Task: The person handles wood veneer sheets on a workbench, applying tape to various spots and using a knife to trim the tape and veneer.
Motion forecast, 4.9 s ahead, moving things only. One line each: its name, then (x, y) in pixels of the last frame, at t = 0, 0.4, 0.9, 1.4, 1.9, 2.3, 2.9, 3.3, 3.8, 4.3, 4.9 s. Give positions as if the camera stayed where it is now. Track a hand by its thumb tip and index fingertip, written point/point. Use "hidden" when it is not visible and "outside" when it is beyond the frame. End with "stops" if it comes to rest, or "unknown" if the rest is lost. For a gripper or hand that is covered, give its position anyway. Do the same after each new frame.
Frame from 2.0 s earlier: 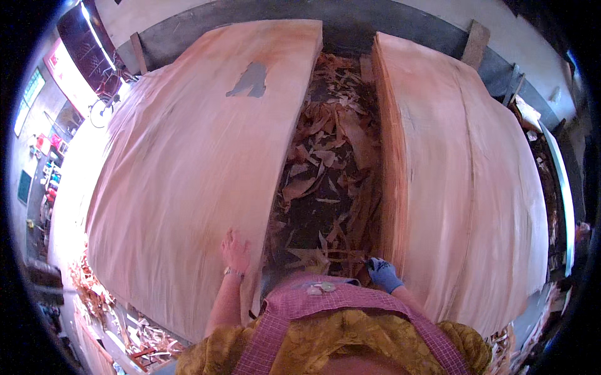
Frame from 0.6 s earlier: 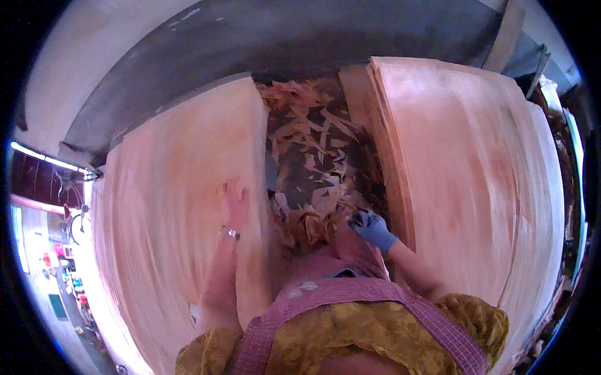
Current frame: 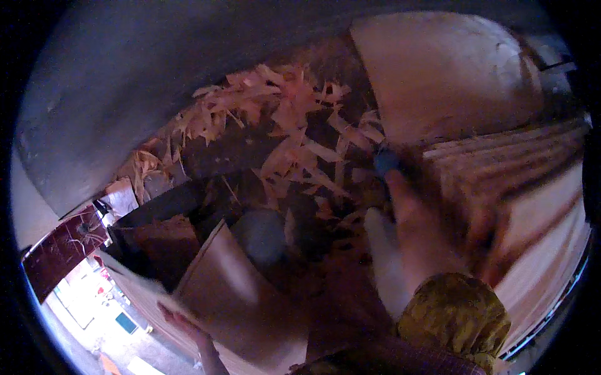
small utility knife: hidden hidden hidden outside outside (169, 371) outside (253, 372) outside outside outside
thin veneer patch sheet: (441, 80) (435, 81) (373, 92) (121, 361) hidden outside outside outside (290, 366) (295, 364) (298, 359)
left hand: (174, 311)/(159, 303) (169, 287)/(152, 285) (178, 318)/(164, 307) outside/(132, 353) outside outside outside outside outside outside outside
right hand: (376, 158)/(380, 155) (390, 125)/(393, 121) (331, 145)/(330, 132) outside outside (170, 368)/(159, 373) outside (253, 370)/(248, 371) (274, 374)/(271, 374) outside outside

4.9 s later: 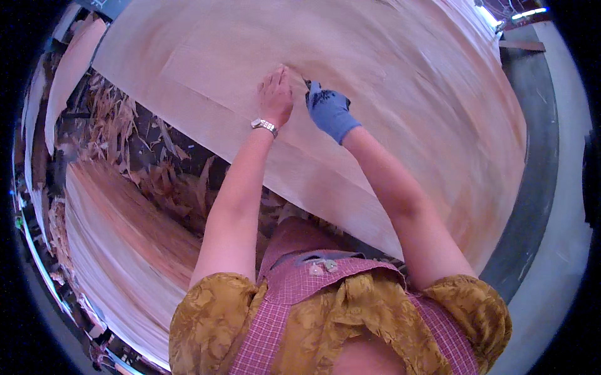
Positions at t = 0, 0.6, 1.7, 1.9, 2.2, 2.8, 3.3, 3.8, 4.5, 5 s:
small utility knife: (309, 86) (335, 162) (331, 76) (307, 76) (374, 81) (438, 200) (432, 227) (379, 142) (378, 140) (375, 147)
long veneer offcut: hidden hidden hidden hidden hidden hidden hidden (228, 75) (289, 19) (322, 13)
left hand: (288, 88)/(286, 69) (296, 91)/(294, 72) (344, 117)/(338, 99) (336, 101)/(325, 78) (328, 91)/(318, 59) (413, 144)/(419, 125) (431, 181)/(436, 163) (251, 99)/(254, 85) outside (329, 10)/(328, 8)
right hand: (312, 98)/(318, 93) (342, 175)/(342, 159) (341, 80)/(340, 75) (318, 77)/(313, 73) (387, 85)/(381, 79) (441, 210)/(443, 201) (429, 237)/(433, 229) (379, 146)/(384, 143) (379, 146)/(384, 142) (379, 152)/(384, 146)

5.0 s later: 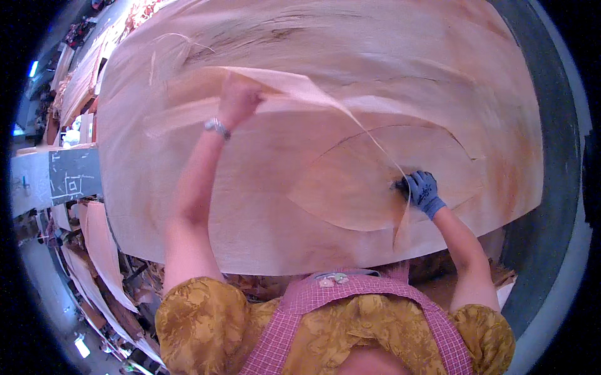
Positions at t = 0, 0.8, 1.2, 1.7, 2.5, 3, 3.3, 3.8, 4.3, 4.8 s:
small utility knife: (400, 186) (415, 174) (467, 272) (497, 257) (541, 207) (570, 173) hidden hidden hidden (545, 96)
long veneer offcut: (258, 89) (392, 29) stops
left hand: (263, 97)/(261, 95) (362, 188)/(363, 157) (339, 179)/(344, 146) (477, 157)/(484, 143) (566, 153)/(563, 150) unknown
right hand: (406, 188)/(407, 179) (418, 181)/(421, 175) (463, 275)/(469, 268) (492, 260)/(495, 256) (540, 210)/(542, 204) (571, 174)/(568, 170) unknown

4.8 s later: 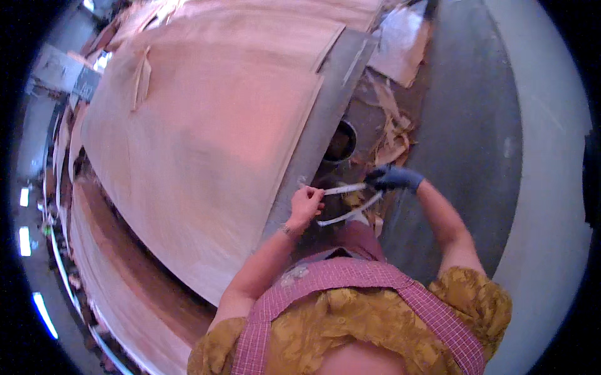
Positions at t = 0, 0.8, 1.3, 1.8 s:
small utility knife: (377, 174) (352, 133) (351, 152) (216, 318)
white tape strip: (355, 189) (316, 238) (299, 258) (206, 334)
left hand: (322, 190)/(320, 196) (328, 164)/(321, 159) (283, 290)/(277, 291) (204, 331)/(200, 332)
right hand: (372, 184)/(367, 183) (345, 137)/(349, 134) (342, 157)/(341, 147) (221, 325)/(221, 322)

